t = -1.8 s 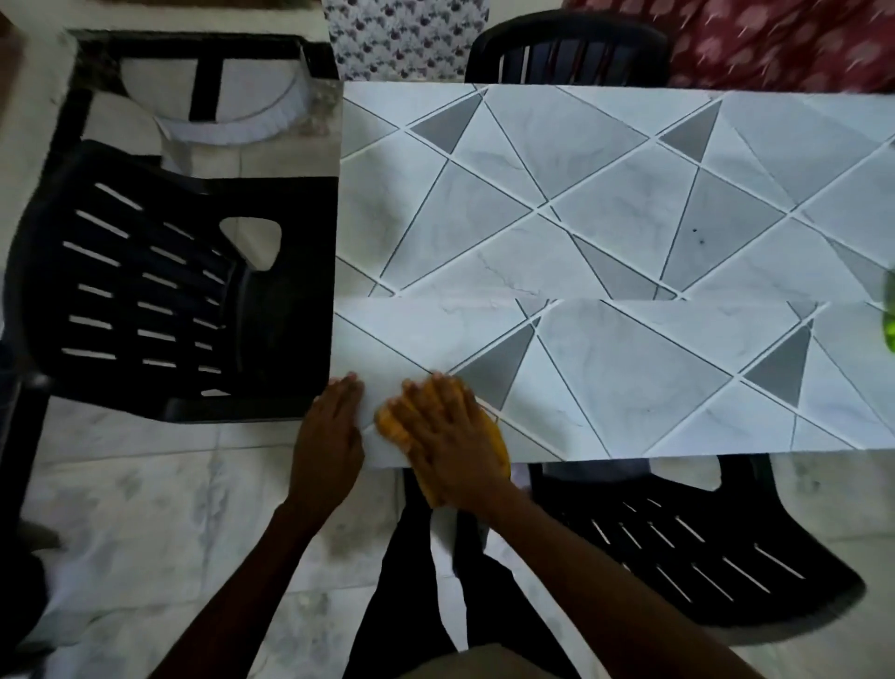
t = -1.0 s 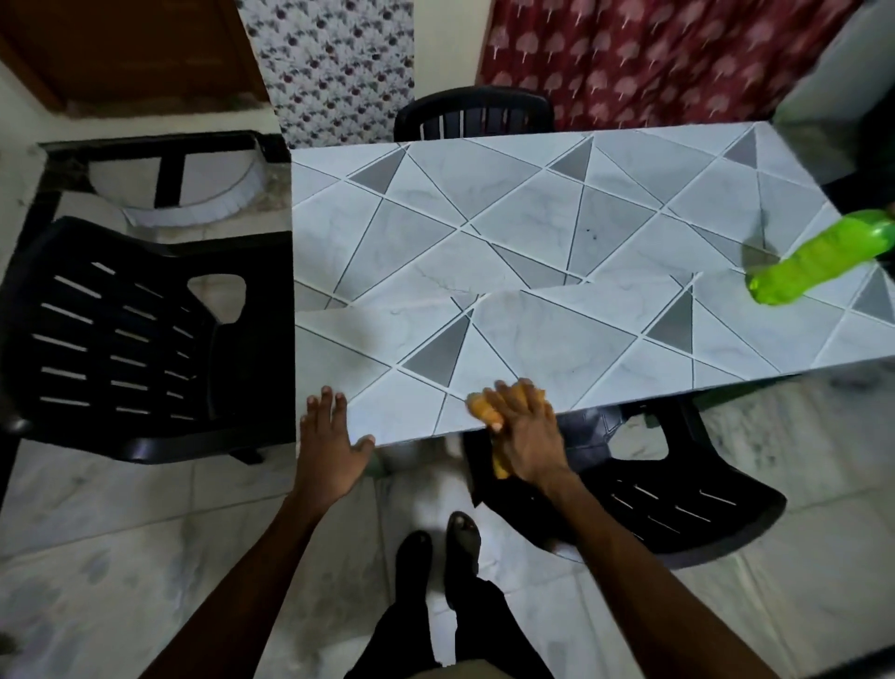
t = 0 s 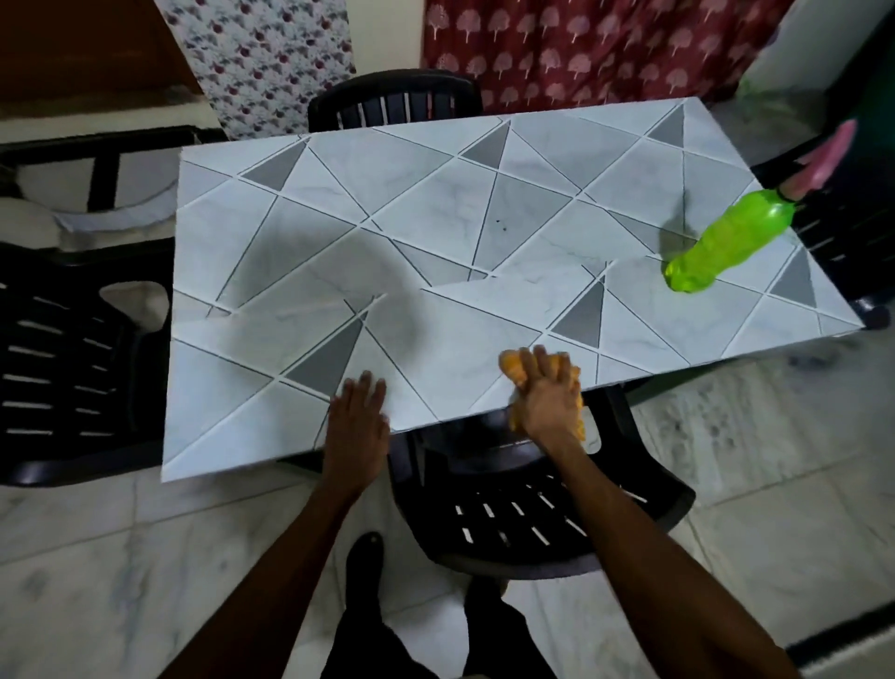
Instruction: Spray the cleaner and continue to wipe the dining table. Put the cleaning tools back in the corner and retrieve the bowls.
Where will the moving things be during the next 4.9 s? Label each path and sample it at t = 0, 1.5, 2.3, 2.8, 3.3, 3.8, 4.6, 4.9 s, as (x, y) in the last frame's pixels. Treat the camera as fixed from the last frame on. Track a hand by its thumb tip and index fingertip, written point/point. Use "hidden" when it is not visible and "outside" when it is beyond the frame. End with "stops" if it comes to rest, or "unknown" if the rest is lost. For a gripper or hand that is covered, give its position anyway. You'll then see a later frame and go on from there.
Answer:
orange cleaning cloth: (538, 385) (845, 289) (775, 278) (554, 491) outside outside outside outside
green spray bottle with pink nozzle: (741, 231) (741, 231) (677, 270) (447, 577) outside hidden hidden outside
left hand: (385, 421)/(382, 395) (782, 246)/(739, 199) (751, 266)/(690, 236) (524, 564)/(412, 581) outside unknown
right hand: (522, 391)/(529, 351) (884, 254)/(817, 262) (797, 267)/(738, 272) (581, 499)/(514, 467) outside outside unknown

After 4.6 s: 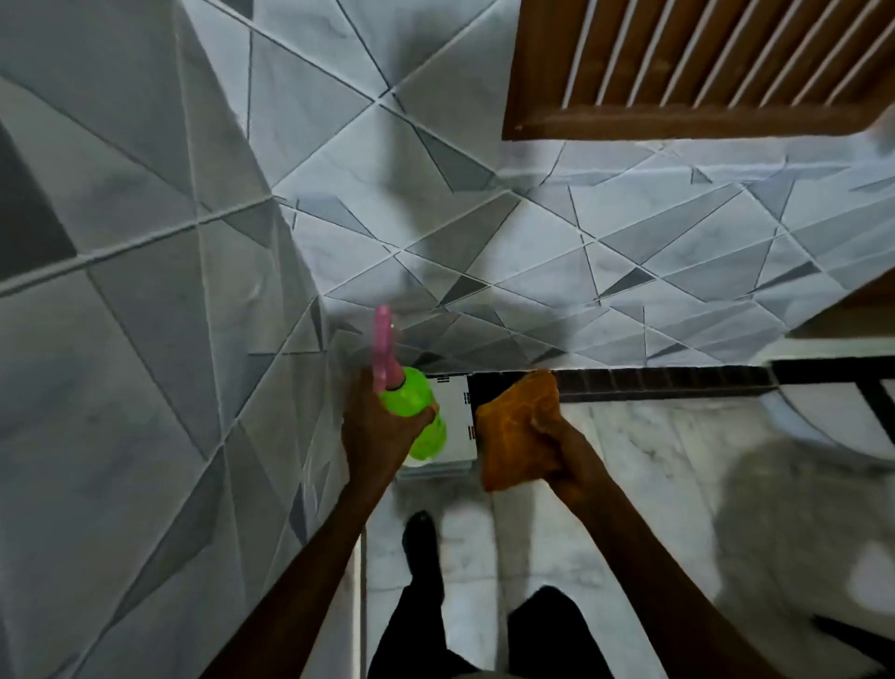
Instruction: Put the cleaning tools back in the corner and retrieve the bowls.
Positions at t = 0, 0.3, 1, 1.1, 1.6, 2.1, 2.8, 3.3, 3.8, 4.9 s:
orange cleaning cloth: (519, 431) (511, 392) (498, 395) (497, 395) (494, 395) (447, 429) (403, 402) stops
green spray bottle with pink nozzle: (408, 399) (415, 354) (444, 371) (449, 373) (451, 380) stops
small white bowl: (412, 448) (412, 448) (412, 448) (412, 448) (412, 448) (412, 448) (412, 448) (412, 448) (412, 448) (460, 396)
left hand: (439, 409)/(393, 376) (436, 360)/(402, 340) (461, 375)/(432, 360) (465, 377)/(437, 362) (468, 386)/(437, 368) (426, 397)/(421, 404) (392, 391)/(383, 391) (390, 399)/(384, 397) (387, 416)/(379, 416) (438, 381)/(434, 379)
right hand: (524, 420)/(526, 408) (518, 380)/(518, 378) (500, 389)/(500, 387) (499, 388)/(500, 387) (496, 390)/(496, 386) (453, 428)/(445, 421) (420, 398)/(417, 391) (414, 396)/(425, 379) (415, 411)/(420, 403) (485, 390)/(486, 387)

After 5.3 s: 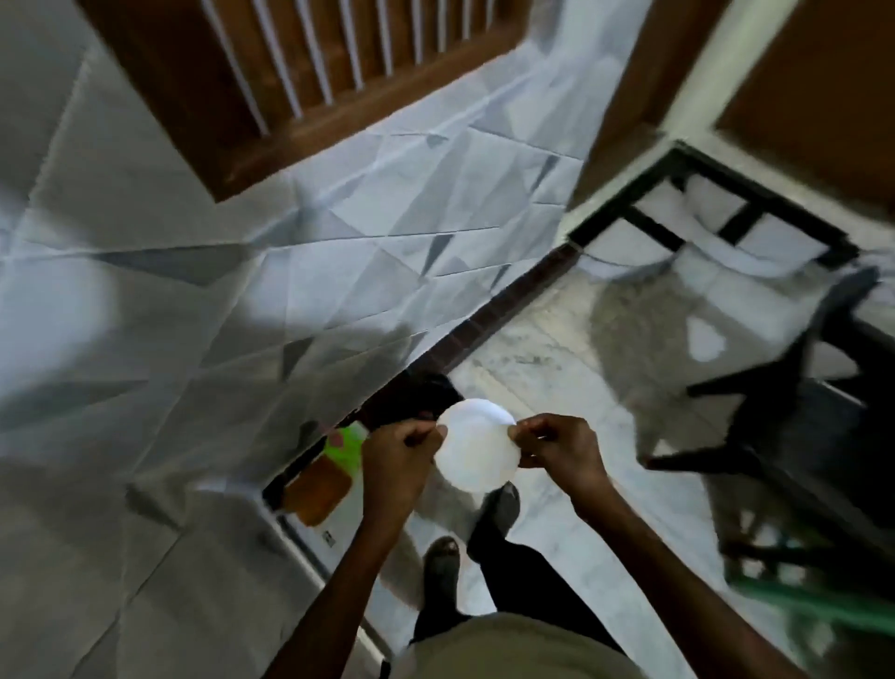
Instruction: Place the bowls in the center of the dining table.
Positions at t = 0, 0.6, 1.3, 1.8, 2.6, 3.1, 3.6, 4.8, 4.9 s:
small white bowl: (477, 445) outside outside outside hidden hidden hidden outside outside
left hand: (445, 427)/(444, 436) outside outside outside unknown
right hand: (511, 433)/(516, 439) outside outside outside unknown

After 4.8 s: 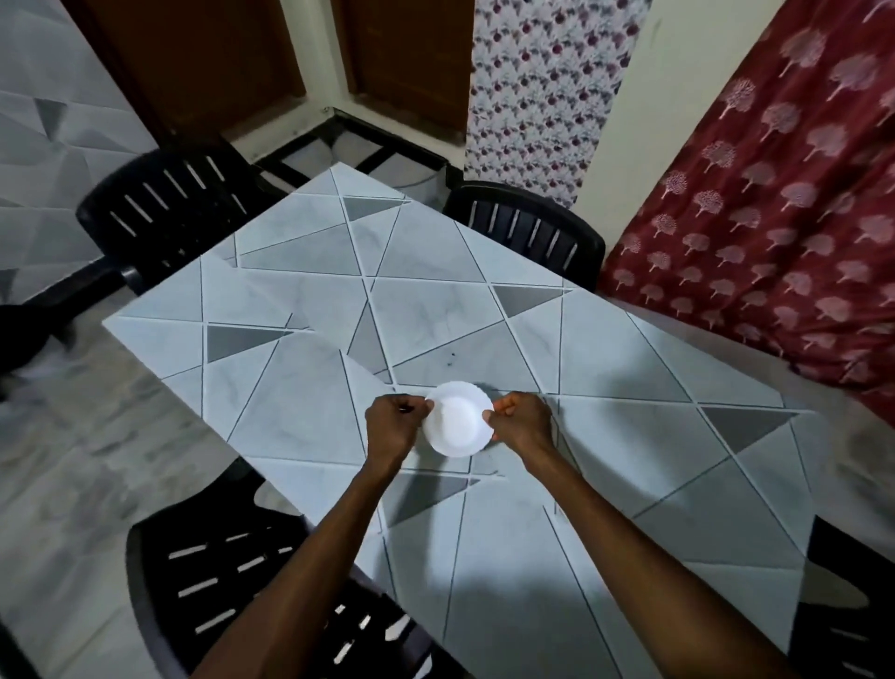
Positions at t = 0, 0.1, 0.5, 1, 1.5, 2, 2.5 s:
small white bowl: (457, 419) (451, 393) (446, 356) (446, 352) (511, 374) (511, 391) (516, 397)
left hand: (430, 406)/(429, 409) (424, 380)/(424, 384) (424, 339)/(423, 348) (421, 332)/(419, 342) (423, 358)/(413, 347) (426, 372)/(422, 365) (422, 373)/(403, 372)
right hand: (483, 419)/(491, 416) (475, 399)/(482, 394) (471, 365)/(475, 360) (471, 355)/(471, 355) (535, 389)/(537, 390) (533, 406)/(538, 402) (538, 416)/(543, 414)

